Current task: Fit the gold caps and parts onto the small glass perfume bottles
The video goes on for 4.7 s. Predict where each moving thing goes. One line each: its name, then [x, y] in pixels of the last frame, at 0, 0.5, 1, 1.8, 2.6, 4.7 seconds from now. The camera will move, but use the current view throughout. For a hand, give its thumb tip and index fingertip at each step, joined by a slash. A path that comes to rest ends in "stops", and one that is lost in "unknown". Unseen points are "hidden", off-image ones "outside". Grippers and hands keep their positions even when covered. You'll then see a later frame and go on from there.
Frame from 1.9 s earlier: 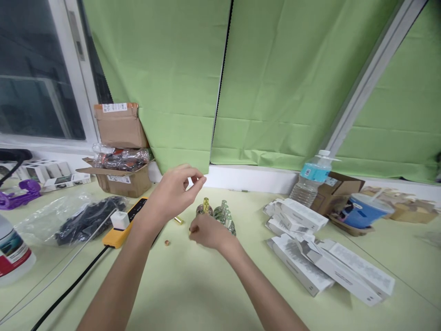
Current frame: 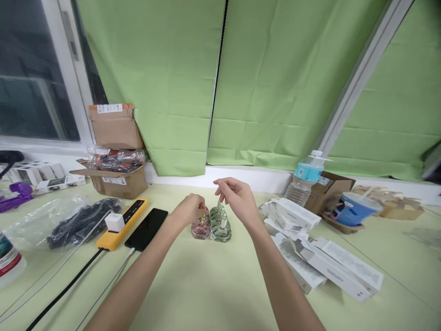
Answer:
small gold collar ring: [162, 244] [162, 244] [162, 244] [170, 238] hidden hidden
left hand: [207, 212]/[202, 215] [206, 212]/[199, 217] [180, 170]/[177, 180] [181, 170]/[176, 184] [193, 176]/[186, 190] unknown
right hand: [219, 181]/[215, 186] [218, 183]/[214, 188] [173, 240]/[174, 240] [171, 246]/[167, 245] [201, 216]/[201, 219] [206, 225]/[203, 215]

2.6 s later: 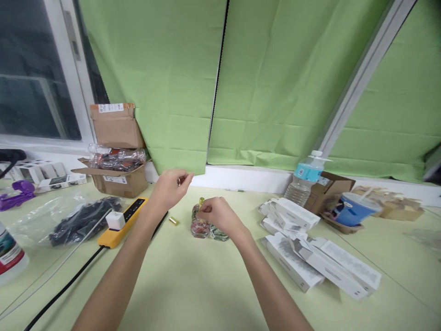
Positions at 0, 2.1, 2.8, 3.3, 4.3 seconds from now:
gold cylindrical cap: [174, 221] hidden [204, 218] [201, 206] hidden
right hand: [200, 214]/[200, 218] [205, 223]/[202, 214] [203, 226]/[202, 220] [185, 247]/[187, 263] [175, 265]/[181, 275]

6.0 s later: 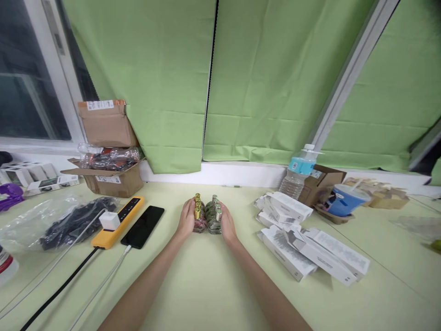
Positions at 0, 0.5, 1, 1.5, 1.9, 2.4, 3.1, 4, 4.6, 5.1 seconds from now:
bunch of pink glass perfume bottles with gold tops: hidden [197, 216] [195, 213] [194, 207] [191, 195] [192, 185] [196, 181] [196, 182] stops
bunch of green glass perfume bottles: [214, 215] [215, 216] [214, 214] [217, 207] [217, 197] [212, 187] [212, 182] [211, 183] stops
right hand: [224, 205]/[217, 202] [222, 212]/[219, 201] [211, 230]/[218, 200] [210, 221]/[222, 198] [208, 207]/[222, 190] [205, 194]/[219, 181] [206, 191]/[216, 177] [205, 190]/[219, 177] [209, 210]/[220, 202] [217, 268]/[222, 245]

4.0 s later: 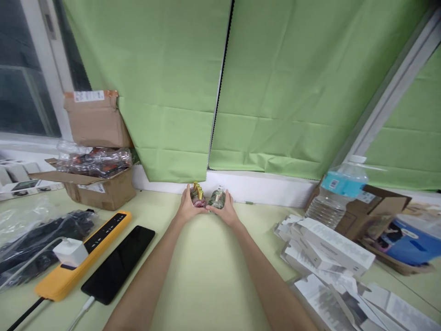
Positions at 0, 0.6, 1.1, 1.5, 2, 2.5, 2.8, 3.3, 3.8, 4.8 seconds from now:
left hand: [207, 210]/[189, 184] [208, 240]/[182, 215] outside/[180, 305] unknown
right hand: [209, 207]/[228, 190] [214, 237]/[229, 225] outside/[234, 307] outside unknown

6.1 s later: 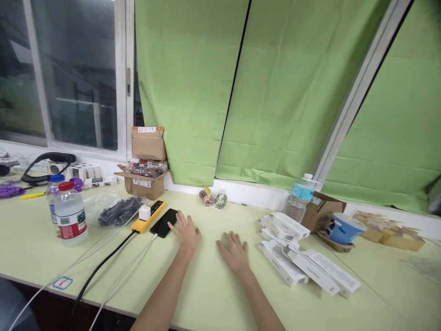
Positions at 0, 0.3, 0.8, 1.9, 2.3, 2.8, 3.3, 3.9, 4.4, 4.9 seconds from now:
left hand: [195, 230]/[189, 219] [194, 228]/[186, 218] [198, 230]/[192, 219] [173, 223]/[168, 218] [181, 221]/[173, 212] unknown

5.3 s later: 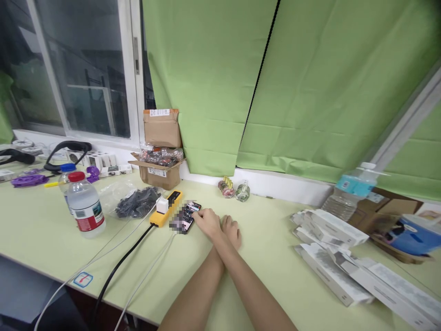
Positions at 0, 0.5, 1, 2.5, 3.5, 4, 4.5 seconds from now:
right hand: [196, 214]/[197, 225] [193, 213]/[193, 222] [195, 213]/[198, 225] [198, 217]/[198, 227] [189, 221]/[191, 232] [198, 217]/[196, 220] [198, 217]/[196, 220]

